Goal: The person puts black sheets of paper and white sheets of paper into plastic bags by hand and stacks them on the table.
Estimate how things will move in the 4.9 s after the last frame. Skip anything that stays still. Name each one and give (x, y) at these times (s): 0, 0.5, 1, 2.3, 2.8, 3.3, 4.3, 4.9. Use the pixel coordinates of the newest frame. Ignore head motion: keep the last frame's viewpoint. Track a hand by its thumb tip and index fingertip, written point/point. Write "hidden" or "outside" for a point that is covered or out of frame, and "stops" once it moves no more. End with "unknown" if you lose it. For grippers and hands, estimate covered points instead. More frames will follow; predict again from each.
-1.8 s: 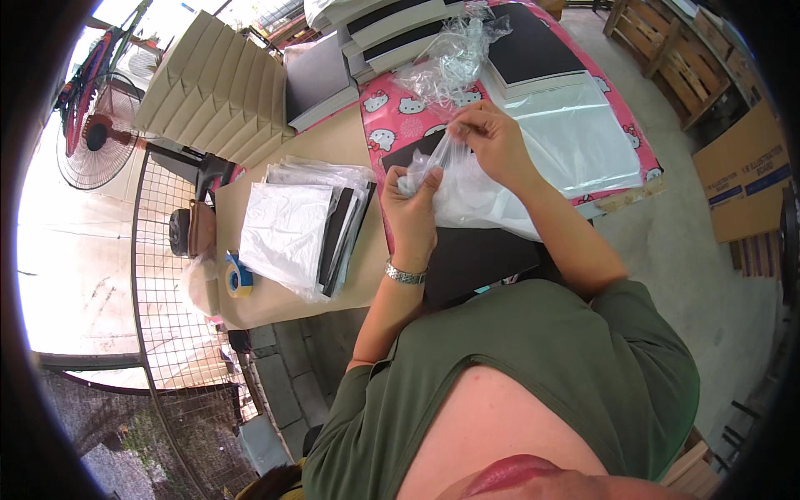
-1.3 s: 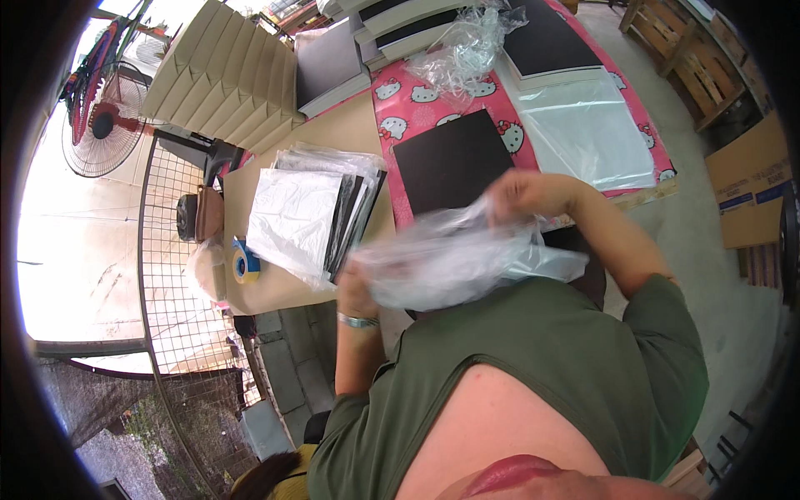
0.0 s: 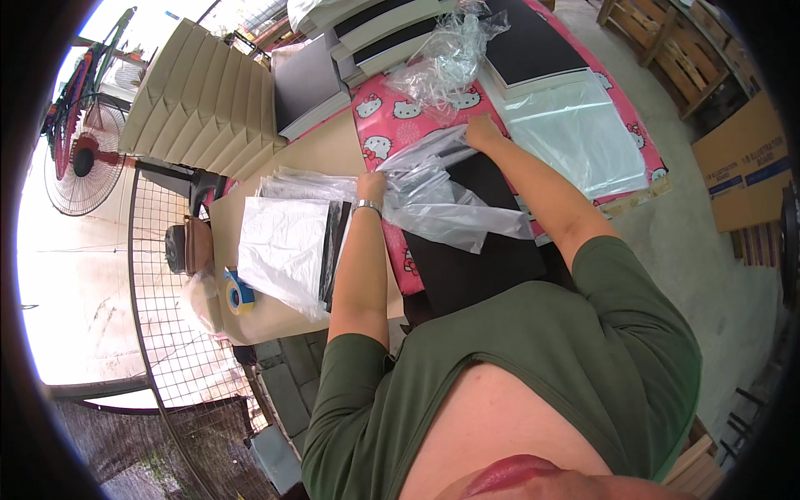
bunch of clear plastic bags: (448, 210) (457, 206) (352, 247) hidden (409, 284) (364, 304) (422, 259) (420, 278)
black paper sheet: (475, 237) (488, 198) (452, 200) (448, 248) (363, 130) (272, 236) (300, 248) (300, 248)
clear plastic bag: (425, 152) (441, 136) (389, 119) (443, 249) (355, 130) (268, 236) (300, 248) (300, 248)
left hand: (378, 173)/(379, 178) (394, 151)/(397, 161) (264, 177)/(279, 162) (373, 224)/(380, 211) (384, 208)/(374, 203) (300, 283)/(295, 287) (402, 232)/(401, 214) (351, 232)/(389, 226)
right hand: (468, 131)/(472, 126) (483, 108)/(486, 107) (524, 64)/(504, 41) (470, 164)/(460, 164) (454, 164)/(453, 150) (322, 207)/(321, 191) (445, 206)/(435, 195) (478, 266)/(468, 270)

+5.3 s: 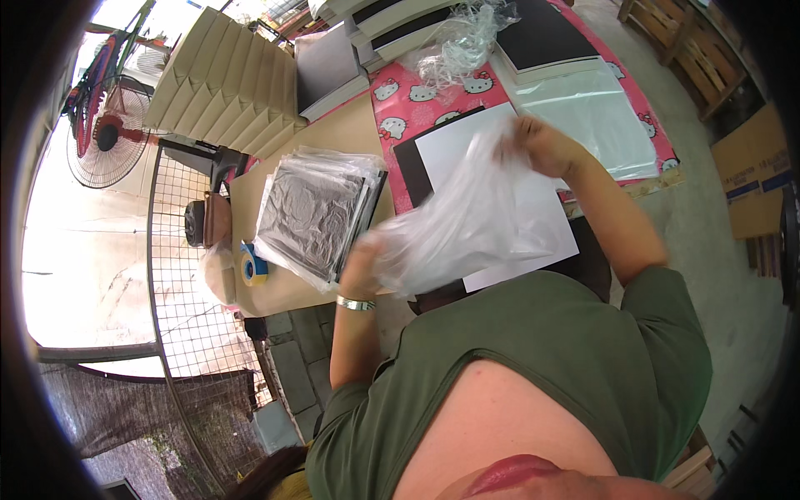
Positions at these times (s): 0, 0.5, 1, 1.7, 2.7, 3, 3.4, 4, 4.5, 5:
bunch of clear plastic bags: (462, 219) (480, 193) (464, 210) (378, 247) (382, 273) (382, 279) (381, 284) (435, 221) (445, 224) (454, 224)
white paper sheet: (494, 200) (494, 200) (494, 194) (424, 154) (452, 206) (313, 179) (303, 224) stops
clear plastic bag: hidden hidden (455, 136) (400, 115) (451, 210) (314, 182) (303, 224) stops
left hand: (402, 249)/(410, 229) (410, 208)/(427, 203) (409, 143)/(404, 149) (301, 165)/(311, 171) (423, 289)/(419, 279) (321, 272)/(326, 270) (325, 287)/(322, 289) (399, 206)/(382, 181) (420, 207)/(400, 190) (419, 217)/(388, 191)
right hand: (500, 138)/(493, 147) (511, 94)/(503, 97) (491, 97)/(497, 97) (499, 79)/(487, 77) (540, 270)/(546, 264) (414, 190)/(414, 194) (357, 199)/(360, 186) (422, 170)/(425, 172) (431, 169)/(425, 165) (430, 156)/(433, 164)

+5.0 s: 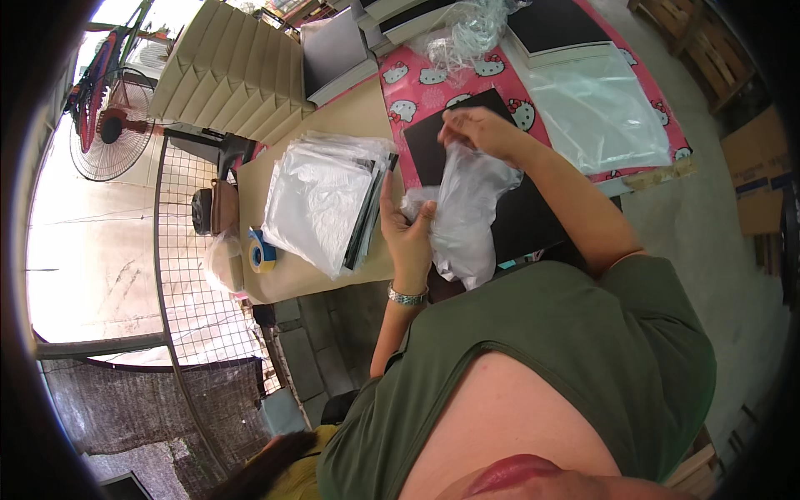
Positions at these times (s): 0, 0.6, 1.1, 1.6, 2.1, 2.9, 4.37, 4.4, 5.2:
bunch of clear plastic bags: (469, 206) (468, 209) (476, 212) (482, 207) (461, 197) (461, 168) (417, 233) (422, 236) (388, 259)
black paper sheet: (500, 194) (500, 194) (500, 194) (500, 194) (500, 194) (486, 198) (421, 110) (419, 115) (405, 144)
clear plastic bag: hidden hidden hidden hidden (443, 156) (447, 125) (414, 101) (413, 106) (410, 129)
left hand: (432, 198)/(400, 171) (423, 197)/(391, 172) (443, 197)/(419, 172) (397, 224)/(422, 208) (347, 179)/(363, 169) (398, 138)/(397, 144) (379, 190)/(382, 187) (387, 195)/(391, 191) (317, 182)/(276, 152)
right hand: (444, 136)/(447, 144) (450, 155)/(450, 155) (427, 136)/(435, 140) (504, 118)/(496, 128) (504, 144)/(508, 157) (486, 104)/(486, 95) (531, 121)/(522, 116) (535, 132)/(525, 126) (508, 58)/(497, 49)

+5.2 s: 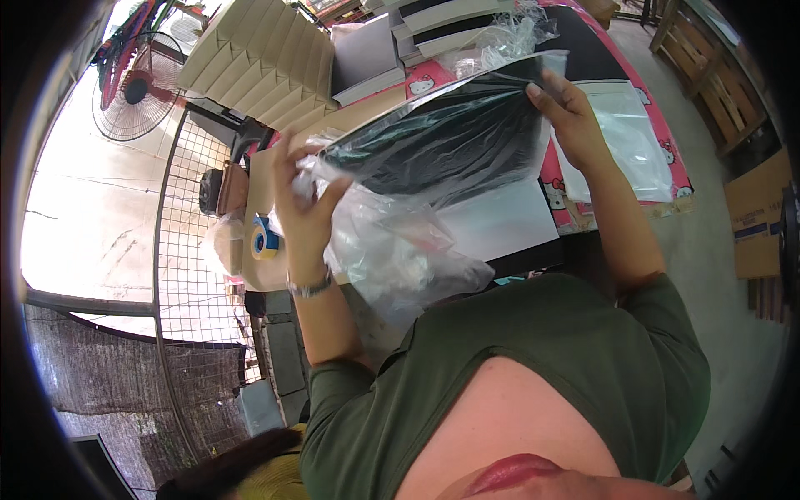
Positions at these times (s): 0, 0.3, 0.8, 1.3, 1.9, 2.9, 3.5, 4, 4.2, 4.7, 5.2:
bunch of clear plastic bags: (400, 256) (393, 227) (460, 241) (460, 268) (451, 283) (396, 289) (416, 250) (469, 233) (454, 238) (485, 197) (476, 145)
black paper sheet: (444, 144) (434, 134) (444, 124) (478, 175) (481, 184) (321, 198) (336, 197) stops
clear plastic bag: (438, 137) (427, 129) (441, 120) (476, 167) (478, 165) (319, 195) (334, 198) stops
left hand: (343, 174)/(307, 140) (294, 153)/(308, 133) (423, 215)/(424, 217) (418, 258)/(413, 259) (427, 232)/(423, 219) (325, 274)/(318, 272) (396, 224)/(381, 192) (460, 210)/(448, 199) (410, 203)/(418, 196) (422, 215)/(435, 218) (410, 162)/(426, 158)
right hand: (530, 85)/(521, 77) (518, 85)/(511, 74) (527, 164)/(531, 149) (543, 198)/(549, 196) (549, 203)/(555, 203) (381, 170)/(388, 170) (414, 219)/(396, 184) (459, 161)/(460, 166) (465, 221)/(468, 223) (520, 124)/(510, 140) (523, 100)/(516, 107)

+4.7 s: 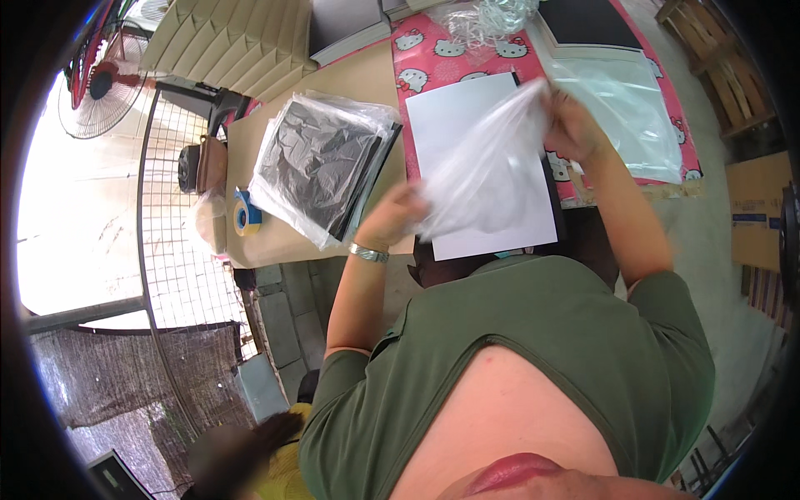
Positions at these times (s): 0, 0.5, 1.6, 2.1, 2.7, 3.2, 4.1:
bunch of clear plastic bags: (488, 169) (487, 97) (464, 83) (486, 141) (481, 183) (485, 188) (289, 156)
white paper sheet: (481, 169) (481, 169) (463, 128) (483, 153) (483, 182) (485, 187) (294, 153)
left hand: (415, 185)/(429, 187) (401, 123)/(419, 118) (305, 111)/(323, 110) (411, 199)/(416, 209) (432, 258)/(439, 271) (412, 276)/(415, 282) (311, 227)/(311, 225)
right hand: (533, 89)/(519, 106) (533, 61)/(523, 67) (562, 54)/(544, 49) (549, 163)/(541, 168) (555, 243)/(559, 243) (564, 261)/(569, 263) (369, 141)/(372, 127)

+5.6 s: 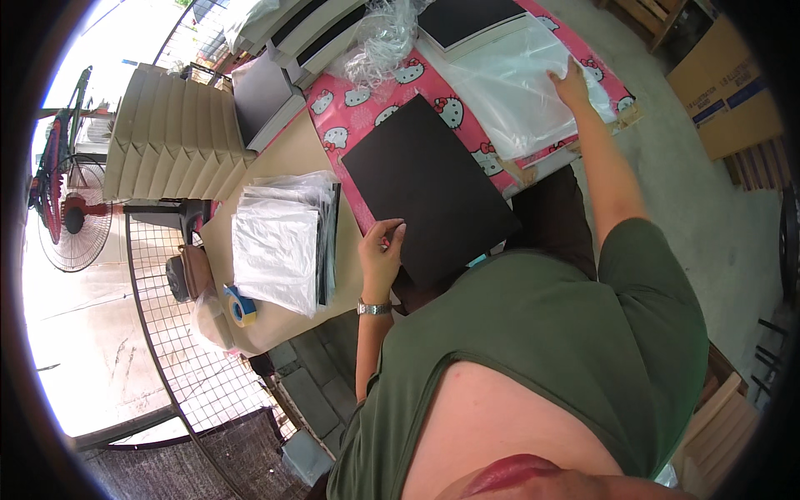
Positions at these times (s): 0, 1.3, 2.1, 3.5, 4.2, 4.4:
bunch of clear plastic bags: (525, 90) (524, 96) (459, 228) (384, 238) (408, 234) (424, 210)
left hand: (403, 228)/(400, 222) (443, 221)/(436, 203) (410, 236)/(411, 224) (321, 235)/(334, 226) (315, 256)/(323, 244) (364, 270)/(361, 258)
right hand: (549, 74)/(566, 57) (489, 136)/(489, 125) (418, 175)/(410, 161) (372, 247)/(378, 251) (444, 161)/(448, 167) (445, 91)/(429, 89)

